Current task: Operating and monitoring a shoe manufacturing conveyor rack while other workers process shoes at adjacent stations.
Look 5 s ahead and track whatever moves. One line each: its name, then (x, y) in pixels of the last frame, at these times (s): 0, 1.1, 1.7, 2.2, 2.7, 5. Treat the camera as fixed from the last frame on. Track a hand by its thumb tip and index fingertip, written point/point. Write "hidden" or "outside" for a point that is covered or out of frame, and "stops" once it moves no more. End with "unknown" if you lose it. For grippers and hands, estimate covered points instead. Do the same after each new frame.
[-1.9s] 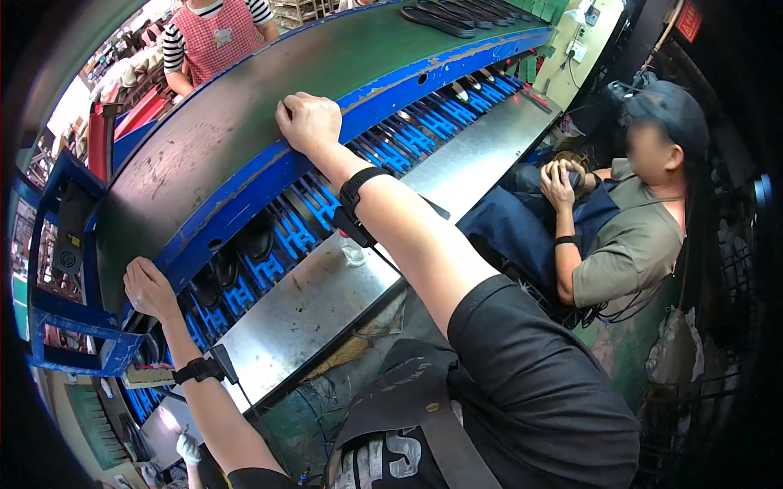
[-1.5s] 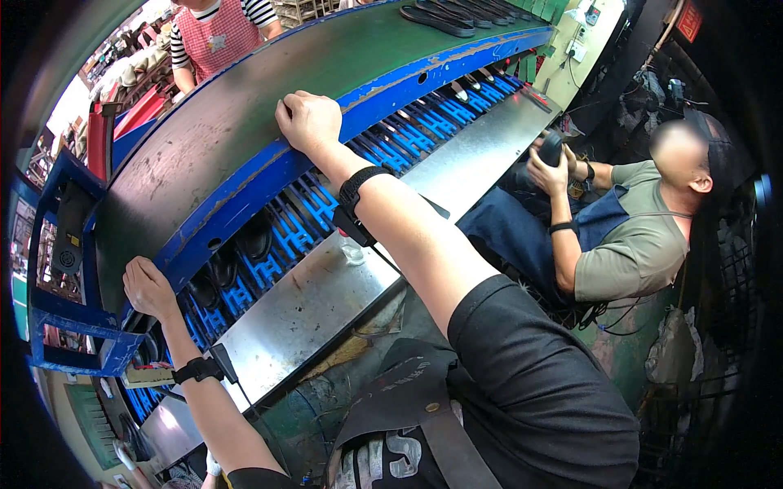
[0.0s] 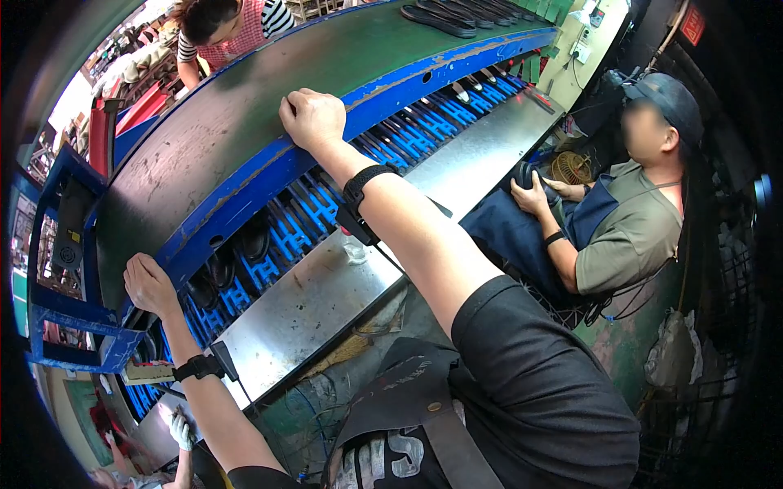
right hand: (286, 100)/(293, 111) (289, 99)/(298, 109) (291, 99)/(302, 110) (295, 100)/(305, 110) (298, 99)/(308, 109) (304, 92)/(320, 104)

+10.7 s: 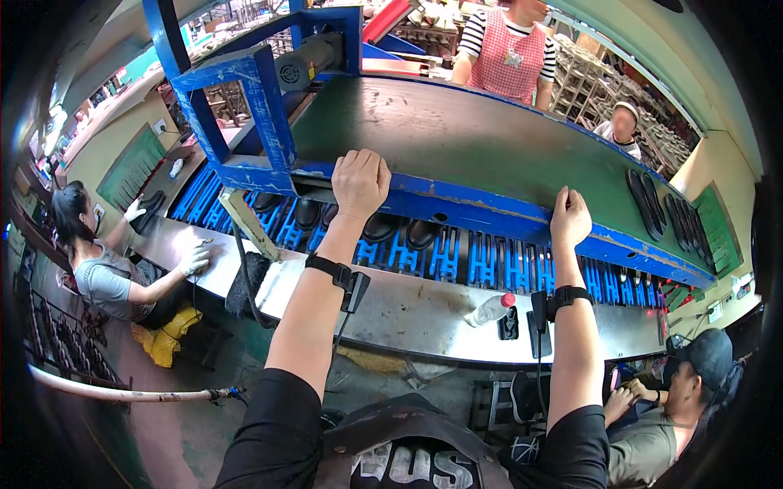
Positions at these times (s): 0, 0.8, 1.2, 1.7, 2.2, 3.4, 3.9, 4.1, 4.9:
right hand: (566, 187)/(565, 204) (572, 186)/(578, 187) stops

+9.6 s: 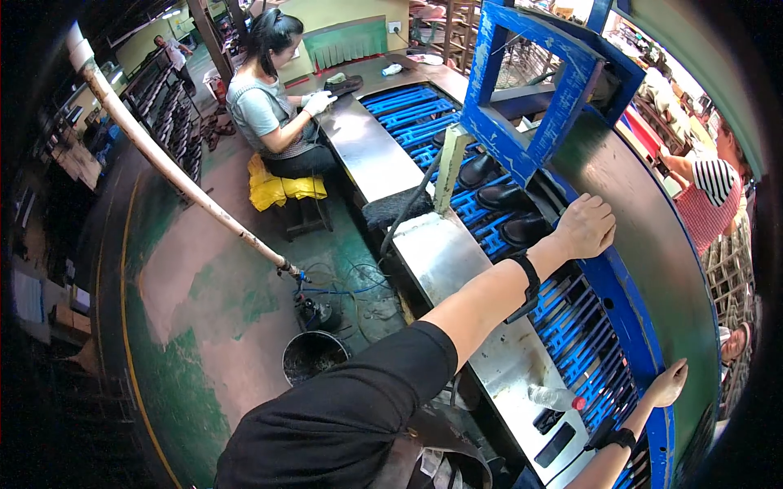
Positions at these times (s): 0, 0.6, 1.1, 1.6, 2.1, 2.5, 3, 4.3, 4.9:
right hand: (683, 357)/(683, 364) (679, 357)/(669, 367) (679, 359)/(668, 371) (680, 359)/(668, 371) (679, 359)/(668, 370) (680, 361)/(668, 373) (677, 361)/(676, 364) (679, 363)/(668, 374) (678, 360)/(666, 373)

